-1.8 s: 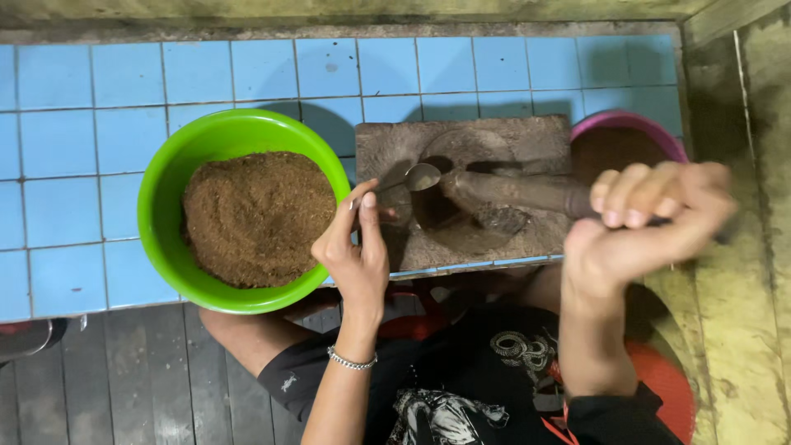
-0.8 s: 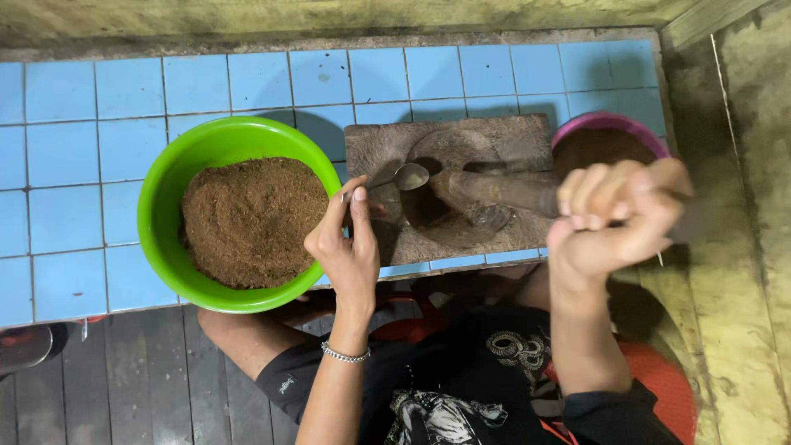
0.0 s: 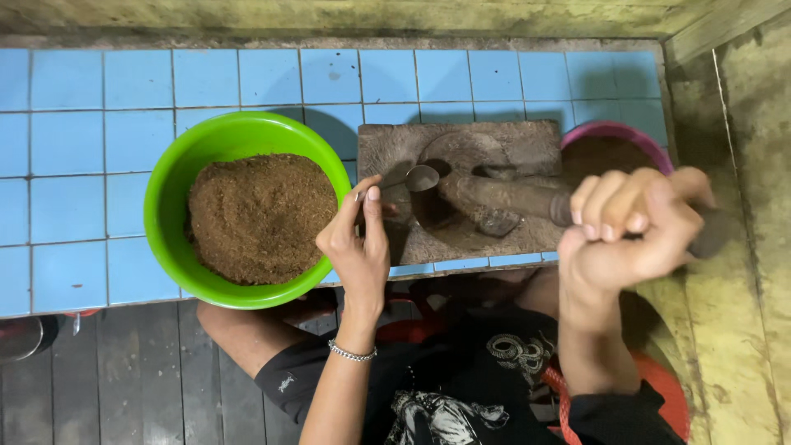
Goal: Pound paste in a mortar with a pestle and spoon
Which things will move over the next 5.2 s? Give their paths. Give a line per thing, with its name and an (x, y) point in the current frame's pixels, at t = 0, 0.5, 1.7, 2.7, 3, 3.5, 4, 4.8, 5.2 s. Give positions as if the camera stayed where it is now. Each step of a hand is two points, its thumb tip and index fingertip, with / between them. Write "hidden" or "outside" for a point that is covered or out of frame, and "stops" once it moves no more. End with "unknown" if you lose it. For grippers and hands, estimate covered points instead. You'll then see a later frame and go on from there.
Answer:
wooden pestle: (559, 205) (510, 203) (553, 192) (533, 199) (507, 200) (528, 207) (557, 200) (583, 199) (585, 201)
metal spoon: (393, 187) (395, 186) (394, 182) (396, 185) (396, 189) (396, 189) (399, 196) (437, 188) (459, 189)
left hand: (368, 192)/(378, 180) (370, 192)/(380, 181) (370, 191)/(378, 181) (369, 190)/(381, 178) (369, 191)/(381, 181) (372, 194)/(381, 184) (376, 197)/(383, 188) (408, 194)/(415, 184) (431, 175)/(430, 188)
right hand: (672, 187)/(642, 231) (536, 169)/(535, 204) (648, 170)/(627, 201) (585, 177)/(576, 204) (530, 169)/(528, 205) (578, 192)/(569, 204) (635, 175)/(614, 201) (692, 172)/(671, 197) (696, 178)/(672, 199)

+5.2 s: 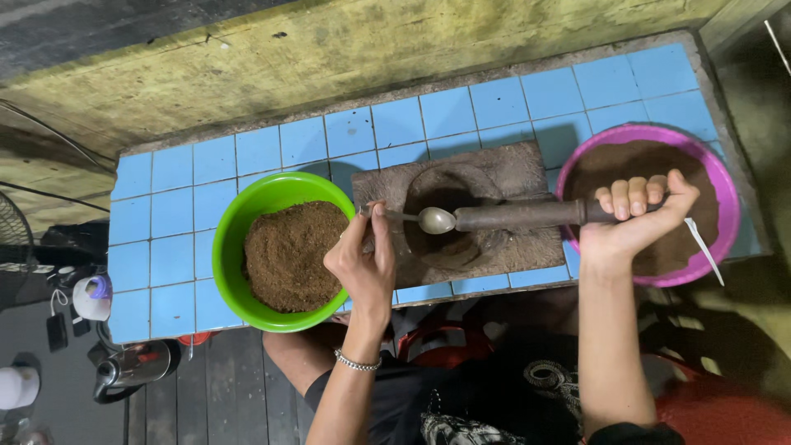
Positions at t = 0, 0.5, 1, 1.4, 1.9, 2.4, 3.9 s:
metal spoon: (407, 218) (417, 210) (417, 203) (405, 199) (426, 212) (413, 206) (413, 239)
left hand: (376, 210)/(383, 219) (393, 203)/(396, 202) (399, 200)/(402, 201) (386, 197)/(391, 197) (412, 211)/(413, 220) (394, 215)/(393, 208) (406, 263)/(413, 252)

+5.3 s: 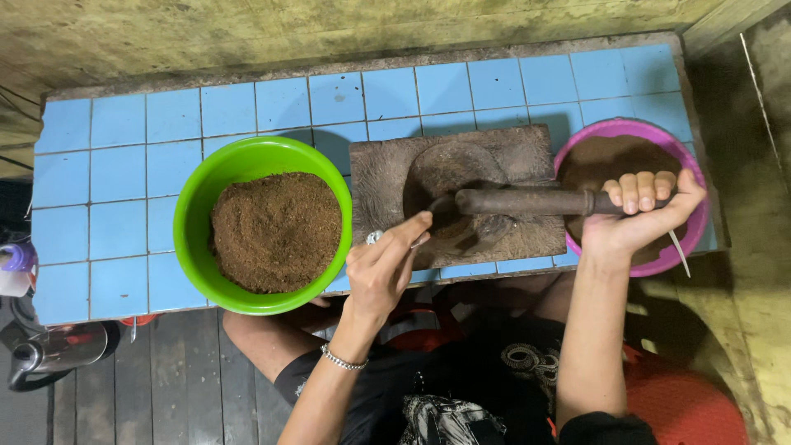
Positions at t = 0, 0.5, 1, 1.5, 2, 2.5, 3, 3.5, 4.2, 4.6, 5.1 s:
metal spoon: (431, 216) (432, 211) (424, 206) (418, 205) (414, 201) (453, 188) (430, 193) (431, 205) (436, 200) stops
left hand: (422, 235)/(428, 223) (423, 234)/(429, 226) (412, 222)/(416, 214) (406, 219)/(408, 211) (397, 208)/(403, 200) (450, 188)/(454, 177) (408, 199)/(421, 185) (409, 217)/(417, 207) (428, 203)/(425, 200) (443, 200)/(450, 198) (442, 209)/(448, 201)

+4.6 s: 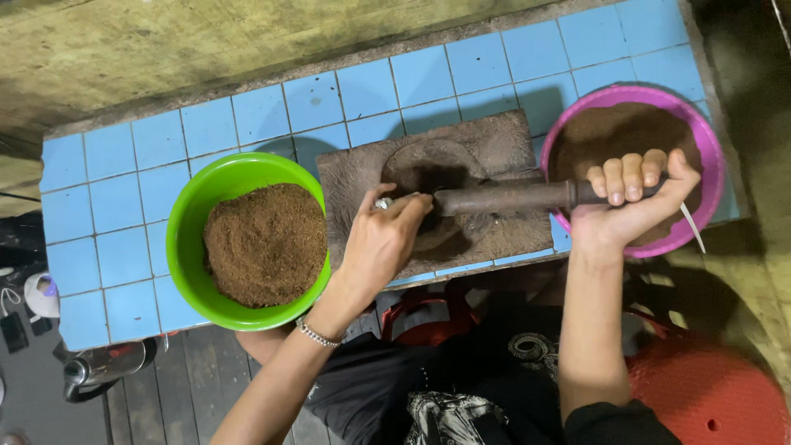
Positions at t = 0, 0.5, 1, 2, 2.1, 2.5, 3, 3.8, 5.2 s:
wooden pestle: (551, 195) (553, 196) (550, 197) (550, 196) (551, 196) (518, 194) (418, 182) (335, 204) (305, 215)
metal spoon: (413, 204) (415, 202) (418, 201) hidden hidden hidden hidden hidden (455, 208)
left hand: (416, 207)/(424, 204) (416, 216)/(422, 206) (407, 215)/(413, 202) (391, 223)/(390, 224) (385, 224)/(371, 238) (378, 221)/(359, 240) (311, 233)/(333, 191) (316, 193)/(308, 153) (196, 207)/(212, 244)
right hand: (675, 156)/(648, 185) (676, 157)/(646, 186) (675, 157)/(645, 188) (672, 156)/(645, 187) (670, 154)/(647, 186) (579, 147)/(566, 185) (391, 167)/(400, 176) (361, 236)/(365, 228) (463, 216)/(458, 207)

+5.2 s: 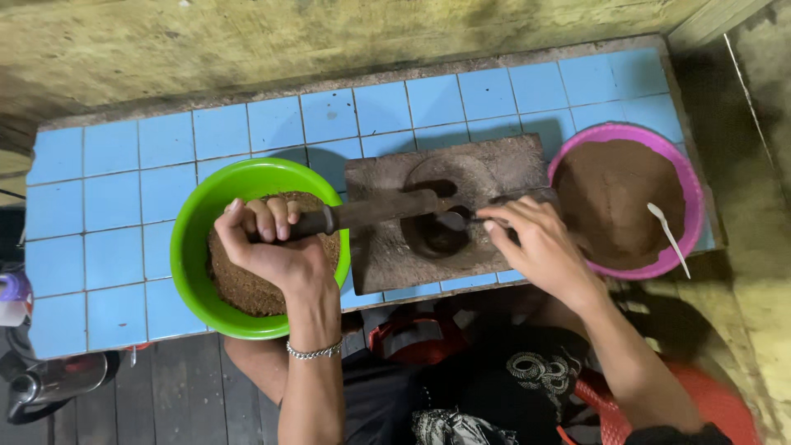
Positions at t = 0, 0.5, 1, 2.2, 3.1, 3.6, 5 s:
wooden pestle: (342, 216) (339, 220) (342, 222) (360, 228) stops
metal spoon: (477, 220) (471, 214) (479, 202) (492, 229) (485, 233) (486, 228) (523, 208)
left hand: (237, 200)/(249, 239) (234, 223)/(250, 252) (237, 212)/(248, 241) (263, 212)/(273, 247) stops
right hand: (485, 227)/(479, 219) (492, 224)/(484, 219) (501, 218)/(488, 210) (511, 250)/(500, 240) (504, 254)/(497, 248) (502, 242)/(494, 237) (570, 197)/(547, 207)

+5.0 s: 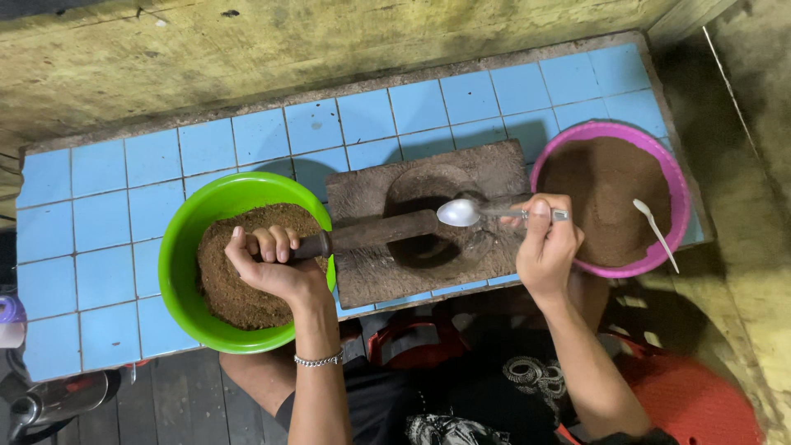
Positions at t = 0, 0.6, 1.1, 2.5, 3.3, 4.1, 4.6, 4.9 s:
metal spoon: (499, 214) (500, 217) (496, 220) (490, 225) stops
right hand: (543, 203)/(523, 213) (545, 207)/(524, 217) (536, 207)/(521, 221) (517, 213)/(506, 224) (532, 218)/(514, 230) (539, 217)/(518, 229) (542, 211)/(522, 227) (524, 215)/(511, 228)

